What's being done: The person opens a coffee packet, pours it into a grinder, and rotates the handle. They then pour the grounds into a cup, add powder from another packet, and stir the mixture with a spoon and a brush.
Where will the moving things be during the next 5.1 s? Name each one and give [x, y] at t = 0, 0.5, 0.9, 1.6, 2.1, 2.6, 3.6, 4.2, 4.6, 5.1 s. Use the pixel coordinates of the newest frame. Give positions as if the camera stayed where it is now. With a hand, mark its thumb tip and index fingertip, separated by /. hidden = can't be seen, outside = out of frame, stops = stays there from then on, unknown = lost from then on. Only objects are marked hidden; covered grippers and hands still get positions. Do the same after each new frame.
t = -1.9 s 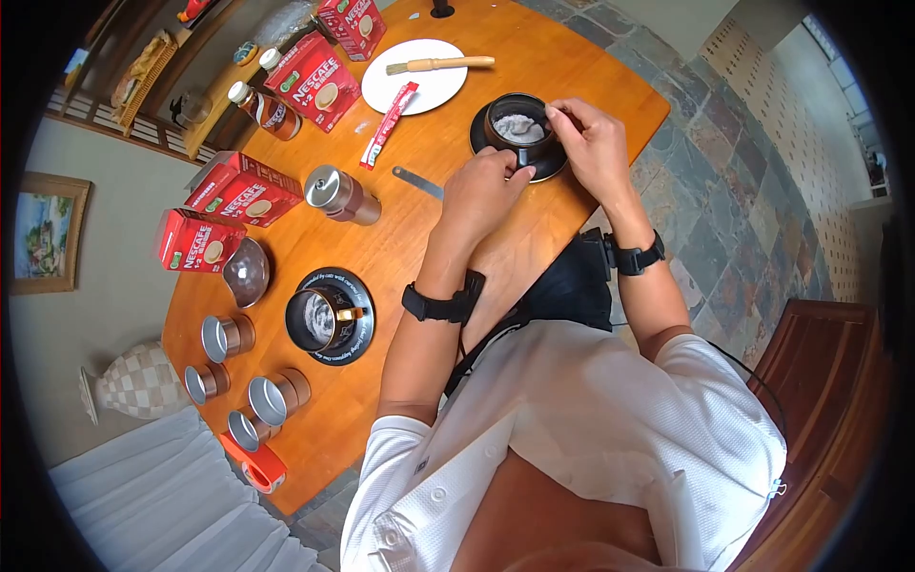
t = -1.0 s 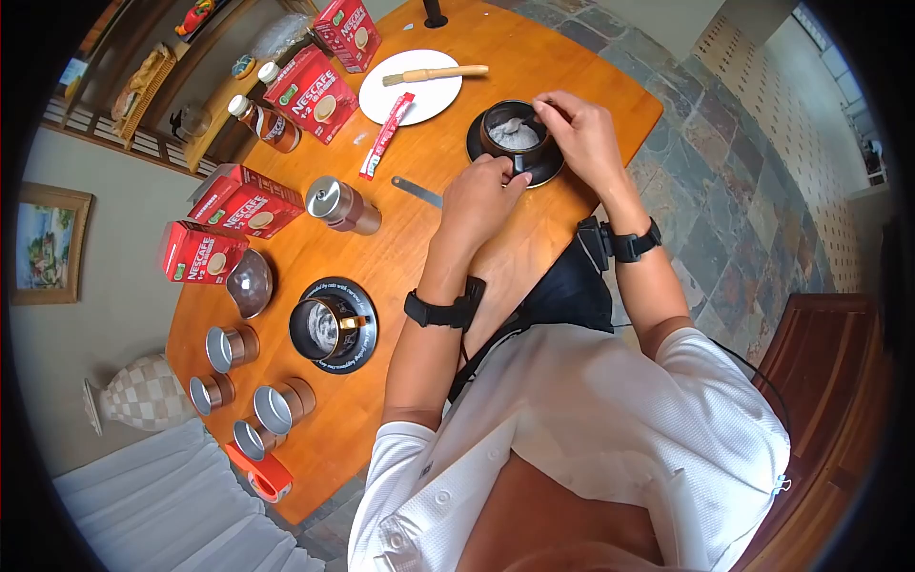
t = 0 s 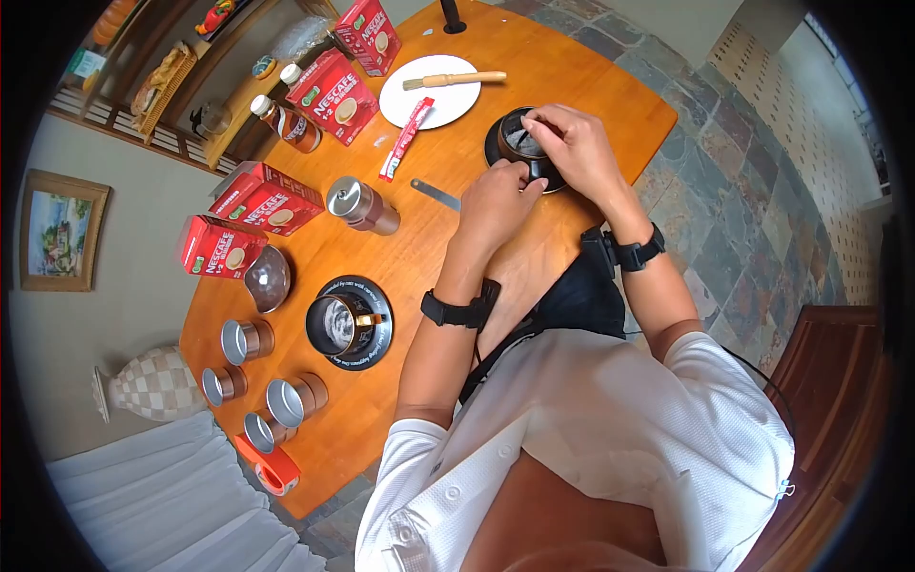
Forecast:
small spoon with black handle: [523, 134] [527, 139] [544, 133] [544, 141] [546, 136] [539, 130] [525, 129] [531, 129] [525, 144] [537, 142]
right hand: [529, 124]/[532, 119] [535, 129]/[536, 124] [551, 119]/[555, 114] [550, 122]/[554, 119] [554, 122]/[554, 120] [548, 118]/[549, 114] [535, 123]/[535, 117] [542, 121]/[543, 117] [537, 133]/[536, 130] [546, 132]/[549, 129]

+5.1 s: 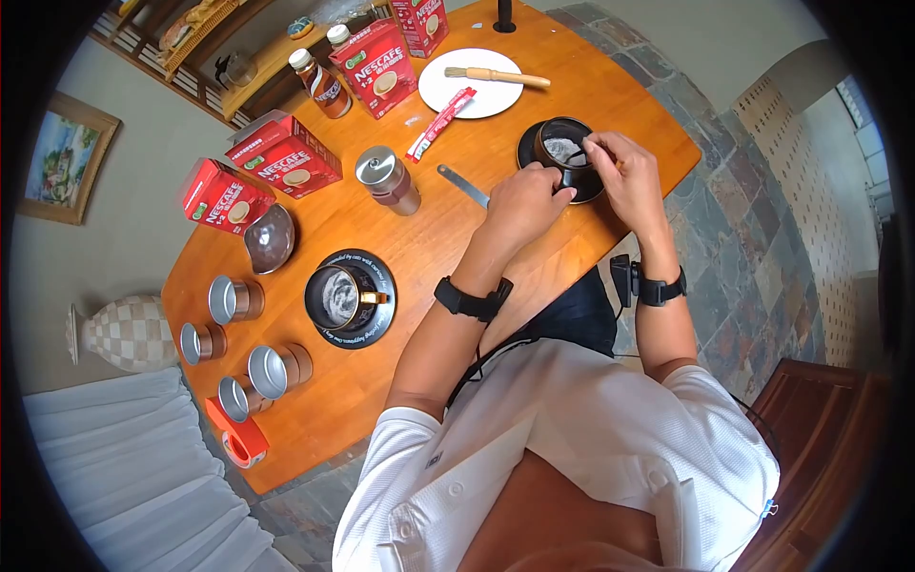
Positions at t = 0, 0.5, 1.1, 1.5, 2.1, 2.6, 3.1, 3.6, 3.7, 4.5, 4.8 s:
right hand: [589, 145]/[591, 143] [594, 139]/[594, 136] [596, 135]/[596, 133] [577, 145]/[576, 141] [579, 145]/[576, 139] [591, 147]/[589, 146] [599, 134]/[602, 137] [600, 126]/[603, 133] [590, 128]/[594, 134] [590, 130]/[589, 126] [591, 141]/[589, 138]

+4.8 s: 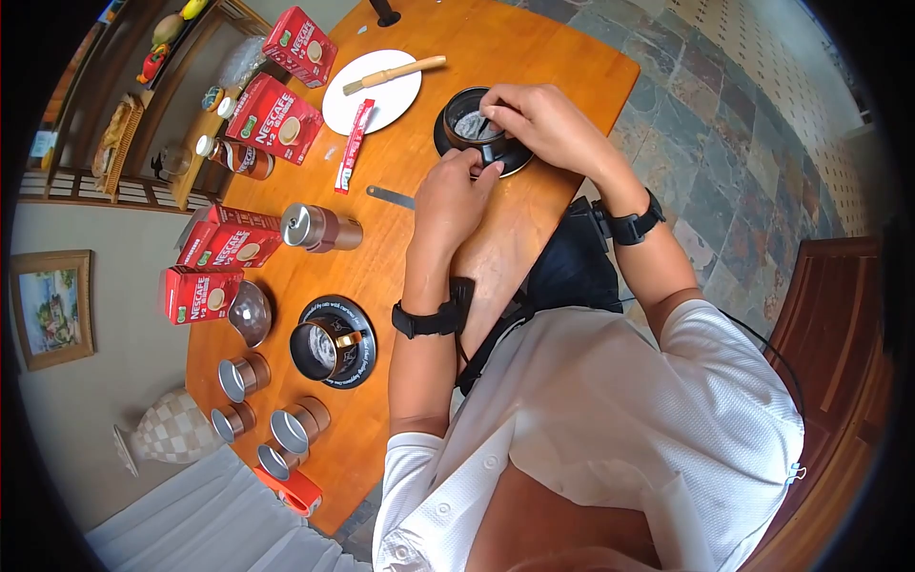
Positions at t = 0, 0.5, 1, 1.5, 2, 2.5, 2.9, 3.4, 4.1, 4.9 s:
small spoon with black handle: [483, 126] [497, 118] [488, 106] [487, 107] [478, 111] [484, 111] [481, 117] [479, 125] [459, 108] [469, 96]
right hand: [491, 107]/[492, 103] [502, 95]/[504, 94] [495, 89]/[496, 86] [493, 93]/[495, 88] [485, 98]/[484, 95] [490, 95]/[489, 92] [486, 101]/[487, 96] [474, 107]/[481, 103] [449, 105]/[469, 101] [445, 77]/[462, 77]

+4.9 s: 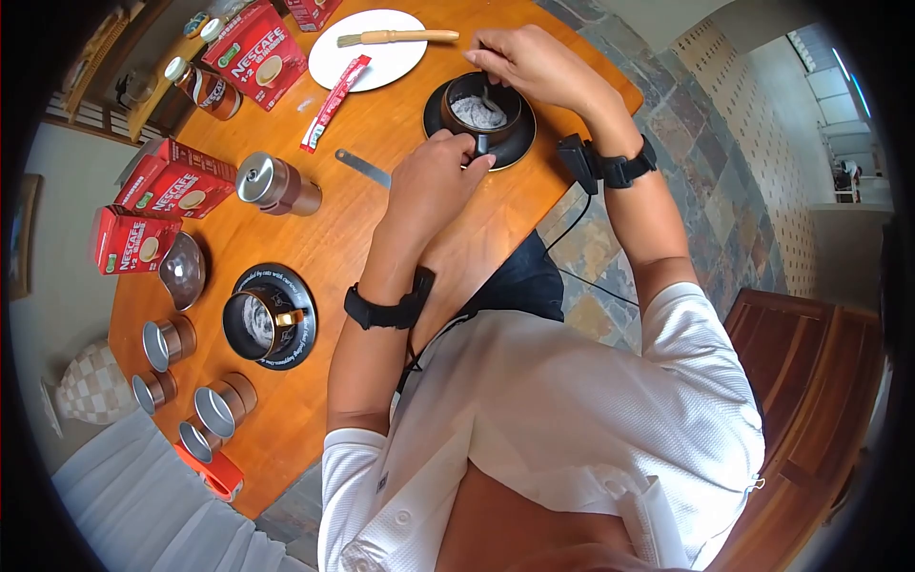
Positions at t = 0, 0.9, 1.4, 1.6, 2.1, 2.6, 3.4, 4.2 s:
small spoon with black handle: [483, 80] [491, 87] [479, 80] [503, 78] [509, 79] [505, 82] [508, 106] [513, 98]
right hand: [467, 53]/[481, 58] [480, 77]/[488, 92] [481, 65]/[486, 70] [514, 61]/[517, 63] [517, 62]/[515, 61] [516, 67]/[517, 63] [514, 94]/[511, 92] [520, 82]/[519, 79]

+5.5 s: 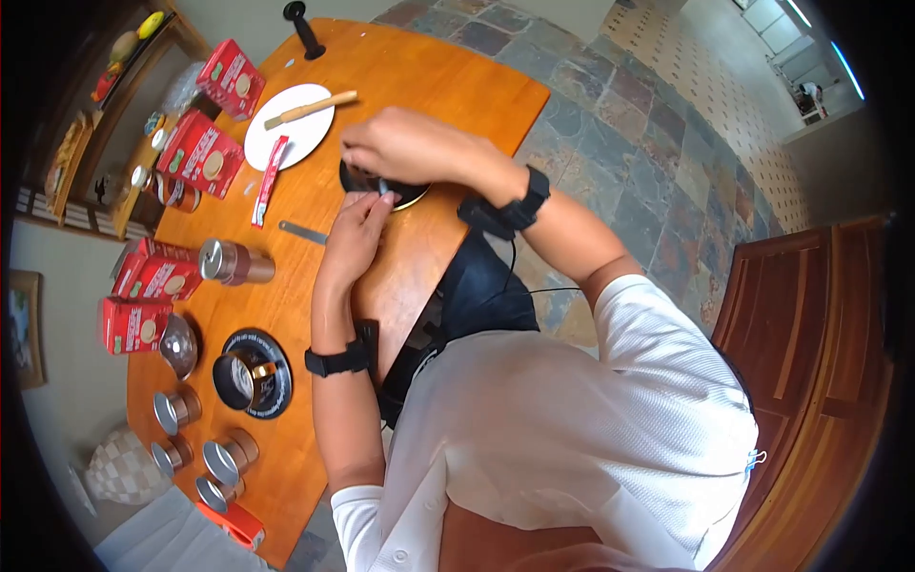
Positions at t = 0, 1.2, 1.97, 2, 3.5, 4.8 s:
small spoon with black handle: hidden [372, 135] [248, 220] [227, 254] [237, 390] [223, 388]
left hand: [389, 198]/[397, 204] [363, 244]/[353, 229] [283, 403]/[268, 381] [284, 402]/[268, 378] [256, 413]/[258, 412] [252, 412]/[263, 419]
right hand: [349, 156]/[360, 154] [364, 112]/[374, 112] [268, 167]/[253, 185] [236, 201]/[227, 217] [225, 386]/[230, 379] [214, 383]/[219, 376]

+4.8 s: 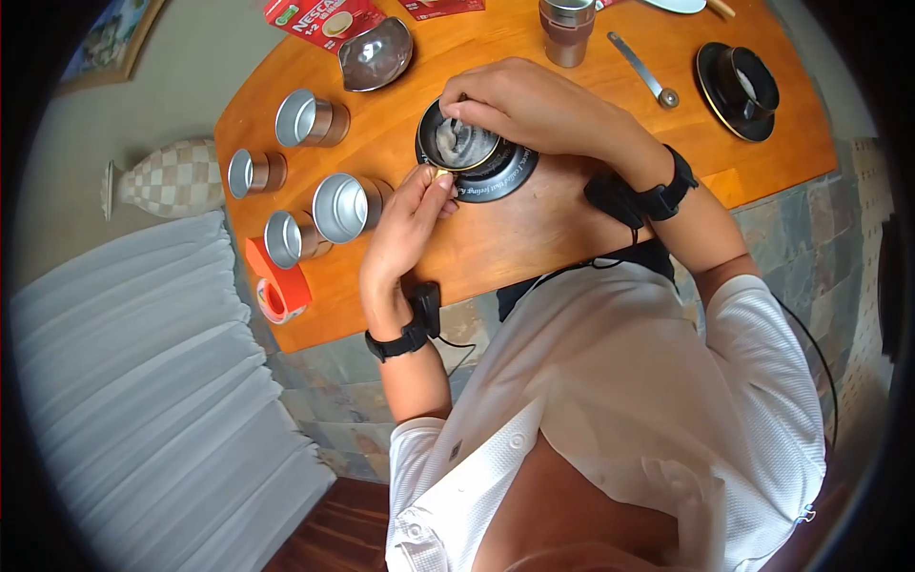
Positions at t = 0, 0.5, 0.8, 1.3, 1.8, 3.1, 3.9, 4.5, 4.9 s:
small spoon with black handle: [456, 123] [460, 117] [467, 134] [470, 139] [469, 138] [464, 126] [449, 132] [440, 126] [434, 133]
right hand: [455, 109]/[457, 108] [469, 107]/[471, 105] [473, 119]/[475, 121] [467, 121]/[466, 117] [469, 124]/[468, 122] [458, 102]/[467, 99] [416, 115]/[438, 115] [412, 112]/[441, 107] [401, 137]/[426, 134]

